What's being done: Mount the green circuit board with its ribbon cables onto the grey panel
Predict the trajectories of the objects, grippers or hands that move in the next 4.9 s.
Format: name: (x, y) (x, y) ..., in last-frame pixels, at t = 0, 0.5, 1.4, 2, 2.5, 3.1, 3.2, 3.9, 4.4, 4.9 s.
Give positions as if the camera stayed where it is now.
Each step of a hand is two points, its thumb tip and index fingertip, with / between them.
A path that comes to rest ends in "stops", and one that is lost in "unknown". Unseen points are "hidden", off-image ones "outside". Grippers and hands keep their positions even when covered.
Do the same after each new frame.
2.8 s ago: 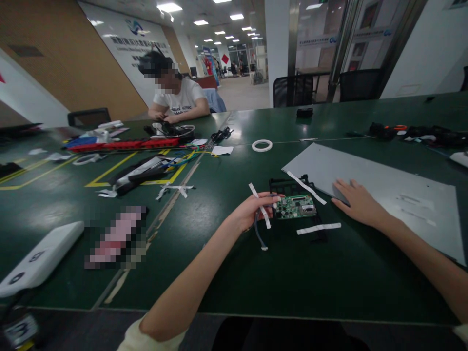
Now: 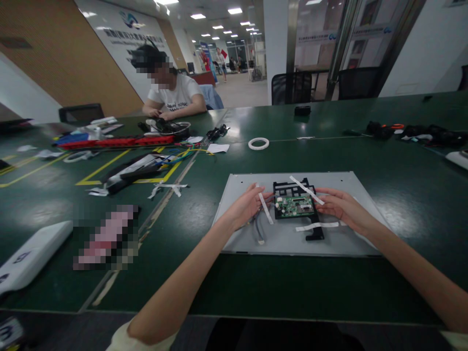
white tape strip: (307, 190) (306, 190) (307, 191) (307, 192) (307, 192) (308, 193) (308, 193) (307, 190) (306, 189) (329, 168)
white tape strip: (265, 205) (264, 203) (262, 190) stops
left hand: (264, 188)/(263, 184) (246, 176)/(263, 184) (261, 186)/(258, 169) (282, 215)/(291, 201) (284, 214)/(291, 201) (282, 215)/(292, 200) (282, 215)/(292, 201) (283, 215)/(292, 200) stops
right hand: (320, 199)/(313, 190) (321, 199)/(314, 190) (321, 201)/(315, 193) (321, 199)/(319, 187) (321, 198)/(320, 183) (333, 201)/(320, 191) (329, 205)/(316, 196) (326, 197)/(320, 197) (326, 196)/(319, 194) (356, 175)/(352, 171)

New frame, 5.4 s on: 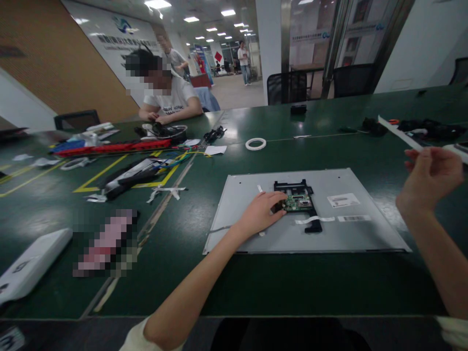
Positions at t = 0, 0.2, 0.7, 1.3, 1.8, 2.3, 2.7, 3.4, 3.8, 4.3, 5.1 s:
white tape strip: (400, 134) (384, 137) (349, 152) (304, 186) (294, 202) (301, 186) (305, 184) (305, 186) stops
left hand: (284, 212)/(289, 199) (285, 212)/(290, 199) (285, 211)/(290, 196) (280, 191)/(281, 184) (279, 191)/(281, 193) (288, 173)/(290, 173) (294, 173)/(295, 175) (293, 174)/(293, 177) (294, 175)/(294, 176) (294, 175)/(293, 175) (294, 177)/(298, 180)
right hand: (424, 153)/(431, 149) (415, 154)/(416, 150) (377, 163)/(377, 159) (331, 192)/(326, 191) (318, 214)/(309, 212) (326, 206)/(312, 204) (326, 197)/(316, 197) (326, 199)/(316, 199) (324, 200)/(314, 200) (321, 199)/(313, 200) (324, 201)/(314, 202)

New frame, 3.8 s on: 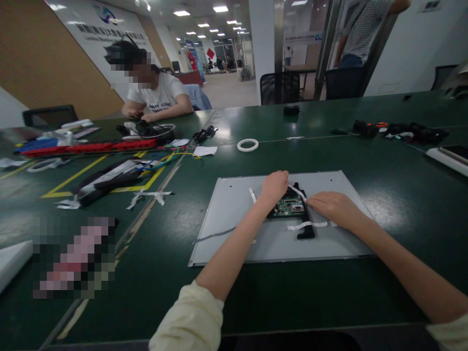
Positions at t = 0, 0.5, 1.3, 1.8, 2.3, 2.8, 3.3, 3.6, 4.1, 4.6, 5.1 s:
white tape strip: (307, 224) (307, 224) (307, 224) (307, 224) (305, 224) (304, 226) (310, 225) (308, 215) (311, 223) (310, 227) (309, 227)
left hand: (287, 180)/(286, 181) (286, 180)/(286, 180) (287, 182)/(291, 185) (286, 184)/(292, 186) (290, 177)/(295, 178) (301, 180)/(301, 184) (296, 210)/(301, 212) (305, 212)/(309, 214) (306, 222)/(302, 230) (303, 226)/(300, 231) (302, 227)/(297, 232)
right hand: (317, 206)/(307, 206) (314, 205)/(306, 206) (318, 208)/(307, 209) (324, 205)/(315, 207) (318, 224)/(313, 220) (318, 232)/(313, 226) (316, 224)/(318, 224) (316, 214)/(317, 216) (320, 220)/(321, 222) (318, 223)/(319, 225) (317, 224)/(319, 226)

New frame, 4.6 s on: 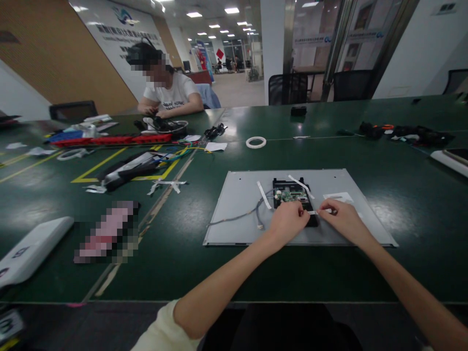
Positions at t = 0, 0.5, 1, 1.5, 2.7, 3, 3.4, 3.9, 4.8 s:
left hand: (305, 212)/(303, 217) (305, 214)/(300, 219) (302, 214)/(295, 215) (259, 186)/(257, 189) (256, 210)/(258, 197) (252, 206)/(257, 197) (250, 185)/(253, 181) (255, 187)/(258, 187) (260, 195)/(262, 182)
right hand: (319, 211)/(320, 214) (318, 212)/(321, 214) (334, 209)/(334, 203) (363, 183)/(378, 164) (272, 203)/(267, 203) (277, 194)/(272, 194) (277, 193)/(274, 192) (273, 199)/(274, 191) (268, 215)/(261, 213)

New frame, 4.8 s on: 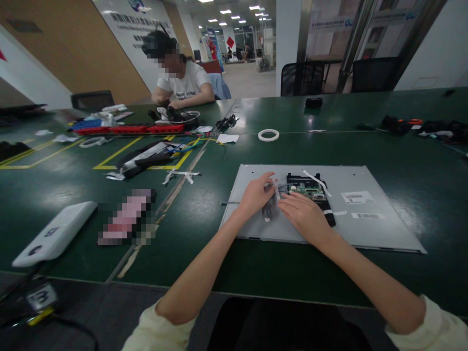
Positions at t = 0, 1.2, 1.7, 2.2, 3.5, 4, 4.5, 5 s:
white tape strip: (276, 190) (280, 195) (279, 194) (278, 199) (279, 203) (281, 197) stops
left hand: (275, 188)/(277, 175) (278, 189)/(282, 186) (279, 197)/(285, 187) (282, 212)/(280, 184) (277, 194)/(281, 181) (260, 189)/(258, 196) (264, 190)/(257, 200) (258, 190)/(252, 200)
right hand: (284, 210)/(276, 207) (288, 206)/(279, 204) (280, 218)/(275, 219) (281, 224)/(273, 223) (278, 233)/(271, 231) unknown

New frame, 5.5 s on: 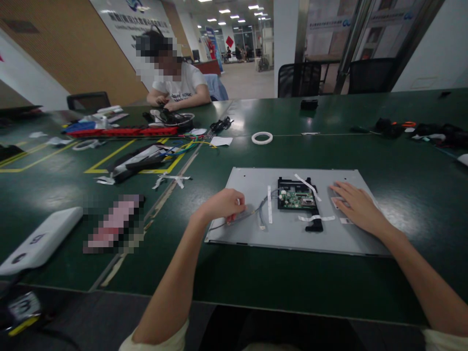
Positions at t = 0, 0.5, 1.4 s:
grey panel: (302, 210) (302, 210) (322, 208)
white tape strip: (309, 186) (309, 186) (327, 184)
white tape strip: (317, 217) (317, 217) (334, 216)
white tape strip: (270, 205) (270, 205) (287, 198)
left hand: (246, 209)/(242, 214) (237, 189)/(239, 192) (235, 186)/(235, 190)
right hand: (337, 201)/(330, 188) (337, 202)/(331, 187) (359, 219)/(355, 194)

